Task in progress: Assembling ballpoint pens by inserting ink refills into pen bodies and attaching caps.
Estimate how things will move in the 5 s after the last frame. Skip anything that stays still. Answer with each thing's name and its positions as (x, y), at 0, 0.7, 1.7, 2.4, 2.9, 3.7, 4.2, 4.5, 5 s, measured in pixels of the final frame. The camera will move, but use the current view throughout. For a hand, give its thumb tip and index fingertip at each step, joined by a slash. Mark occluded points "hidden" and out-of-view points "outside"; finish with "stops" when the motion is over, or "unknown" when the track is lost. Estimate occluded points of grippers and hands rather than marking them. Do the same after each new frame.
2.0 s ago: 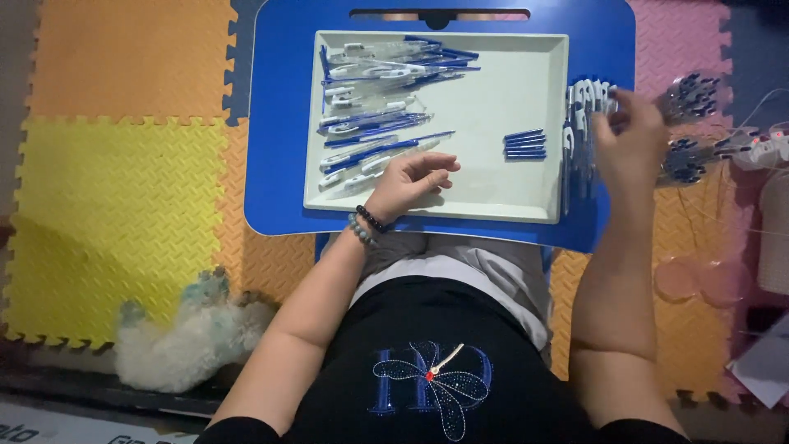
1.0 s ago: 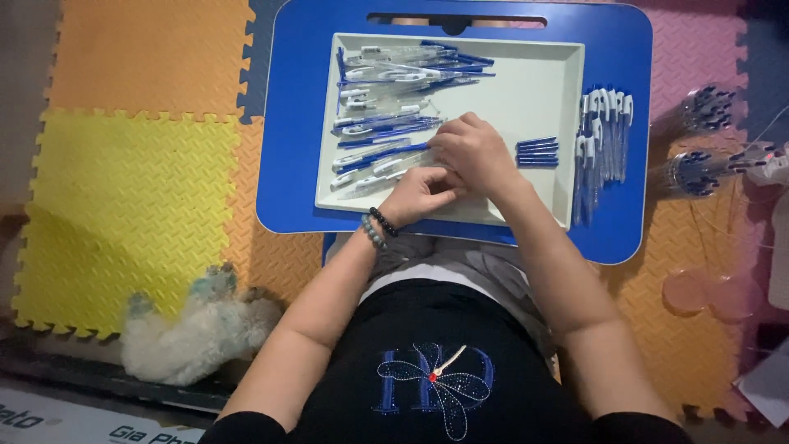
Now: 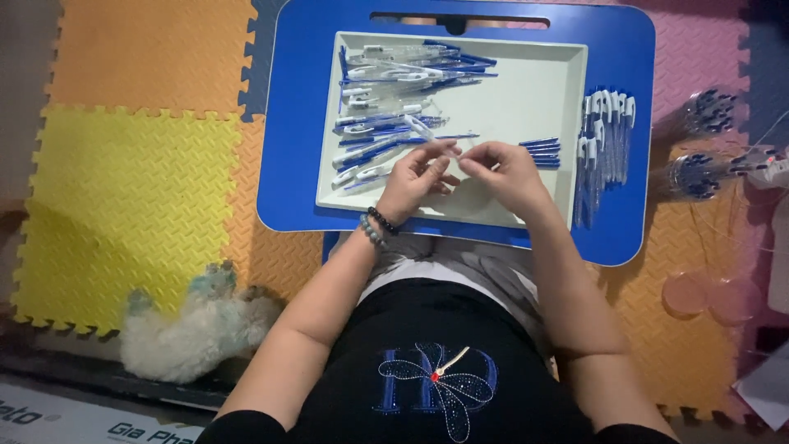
clear pen barrel with white clip: (434, 139) (458, 152) (464, 152) (462, 154) stops
thin blue ink refill: (440, 138) (440, 138) (440, 138) (502, 88) (506, 85) hidden hidden hidden hidden
short blue pen plunger cap: (539, 142) (539, 142) (539, 142) (539, 142) (539, 142) (539, 142) (518, 136) (505, 115) (502, 105)
left hand: (446, 157)/(452, 142) (452, 171)/(457, 142) stops
right hand: (462, 167)/(465, 162) (484, 110)/(486, 104) (475, 121)/(474, 111) (501, 85)/(506, 63) (499, 84)/(530, 31) (541, 104)/(542, 104) (530, 132)/(532, 131) (508, 124)/(517, 90) (504, 108)/(511, 78)

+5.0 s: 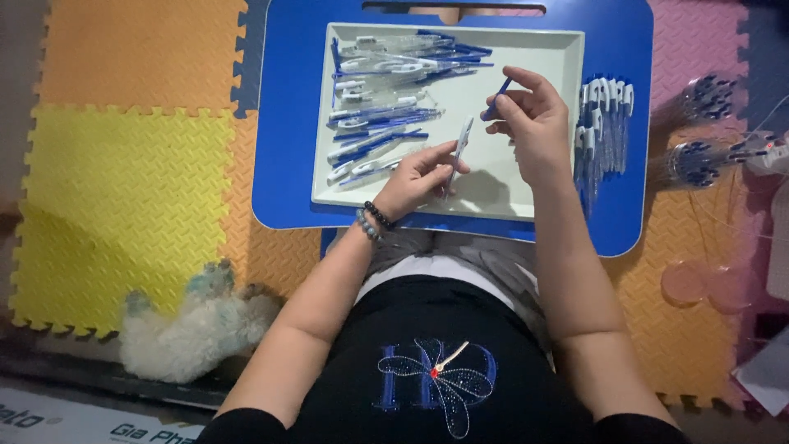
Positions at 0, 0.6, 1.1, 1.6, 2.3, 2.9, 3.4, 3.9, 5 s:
short blue pen plunger cap: (498, 97) (485, 96) (483, 102) (483, 110) (477, 111) (476, 110) (474, 112) hidden hidden
right hand: (501, 101)/(508, 70) (482, 107)/(488, 73) (487, 102)/(486, 83) (484, 98)/(486, 86) (480, 109)/(475, 90) (479, 113)/(479, 98) (477, 109)/(474, 108) stops

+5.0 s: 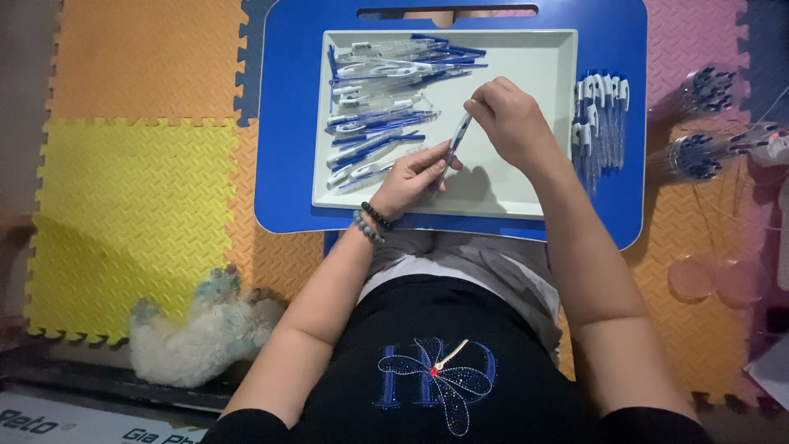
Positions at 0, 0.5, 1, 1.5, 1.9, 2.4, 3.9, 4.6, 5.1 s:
clear pen barrel with white clip: (455, 146) (457, 148) (458, 150) (455, 144) (497, 128) (627, 60) (633, 125) stops
clear pen barrel with white clip: (371, 123) (371, 123) (371, 123) (371, 123) (371, 123) (371, 123) (371, 123) (409, 118) (427, 146)
left hand: (443, 166)/(454, 143) (444, 168)/(455, 146) (445, 169)/(456, 147) (443, 164)/(454, 138) (447, 164)/(455, 138) (448, 173)/(459, 148) (454, 181)/(463, 171) (450, 173)/(457, 152) (436, 151)/(442, 135)
right hand: (470, 106)/(476, 106) (470, 104)/(487, 115) (470, 102)/(478, 111) (465, 105)/(475, 111) (499, 102)/(504, 101) (626, 39)/(632, 34) (417, 112)/(413, 108) (444, 111)/(443, 109) (488, 126)/(486, 121)

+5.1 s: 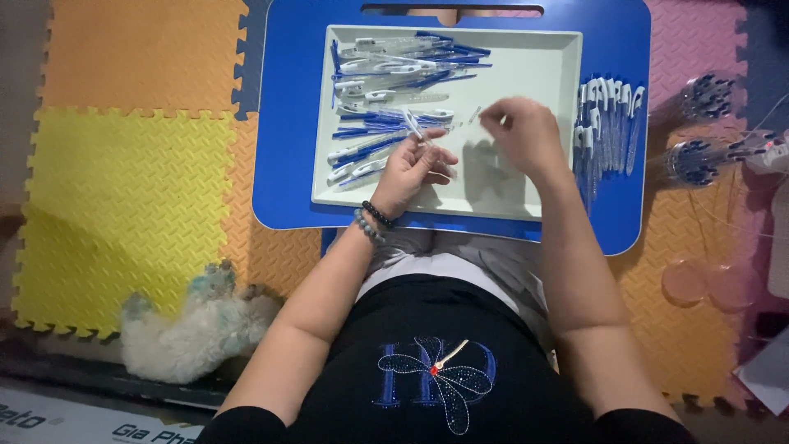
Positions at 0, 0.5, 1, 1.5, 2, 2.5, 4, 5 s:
clear pen barrel with white clip: (427, 142) (446, 143) (454, 139) (453, 141) (453, 141) (453, 141) (457, 136) (452, 143)
thin blue ink refill: (441, 80) (441, 80) (441, 80) (441, 80) (436, 76) (481, 78) (463, 121) hidden
short blue pen plunger cap: (532, 136) (532, 136) (532, 136) (532, 136) (532, 136) hidden hidden (505, 143)
left hand: (436, 147)/(441, 131) (446, 159)/(449, 130) (448, 165)/(456, 139) (449, 163)/(454, 136) (447, 165)/(454, 139) (448, 168)/(452, 133) (448, 165)/(454, 133) (451, 165)/(457, 140)
right hand: (489, 123)/(486, 118) (482, 99)/(485, 80) (474, 93)/(479, 88) (466, 101)/(466, 107) (460, 81)/(453, 70) (495, 96)/(496, 84) (475, 104)/(467, 95) (510, 131)/(512, 131)

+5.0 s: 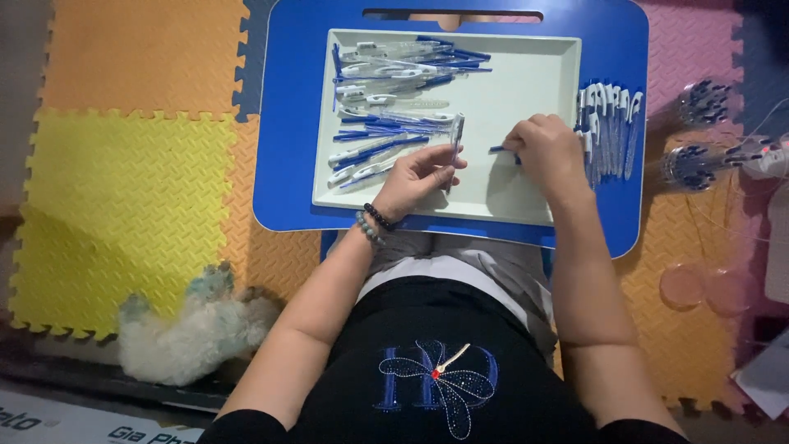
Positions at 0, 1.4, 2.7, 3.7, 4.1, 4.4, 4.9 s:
short blue pen plunger cap: (505, 149) (498, 106) (491, 110) (484, 120) (486, 120) (484, 116) hidden
right hand: (510, 138)/(512, 138) (500, 99)/(503, 76) (481, 112)/(491, 96) (482, 110)/(486, 107) (486, 111)/(488, 103) (483, 116)/(488, 110) (487, 118)/(487, 116)

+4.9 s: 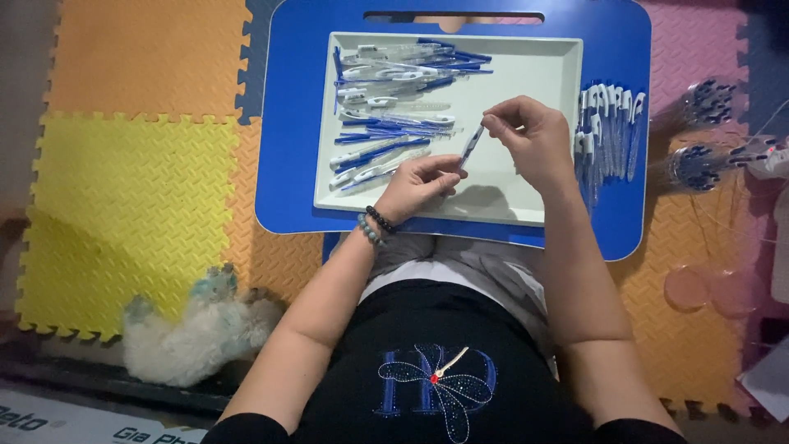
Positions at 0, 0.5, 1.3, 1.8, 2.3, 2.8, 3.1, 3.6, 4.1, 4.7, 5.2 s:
clear pen barrel with white clip: (467, 153) (467, 155) (465, 157) (468, 157) (466, 159) (464, 152) (497, 146) (637, 161) (623, 163) stops
right hand: (488, 120)/(488, 118) (486, 119)/(486, 119) (484, 123)/(488, 128) (485, 123)/(490, 129) (487, 123)/(487, 126) (482, 126)/(482, 112) (498, 127)/(500, 106) (641, 135)/(649, 118) (639, 137)/(643, 123) (658, 131)/(657, 127) (450, 125)/(440, 113)

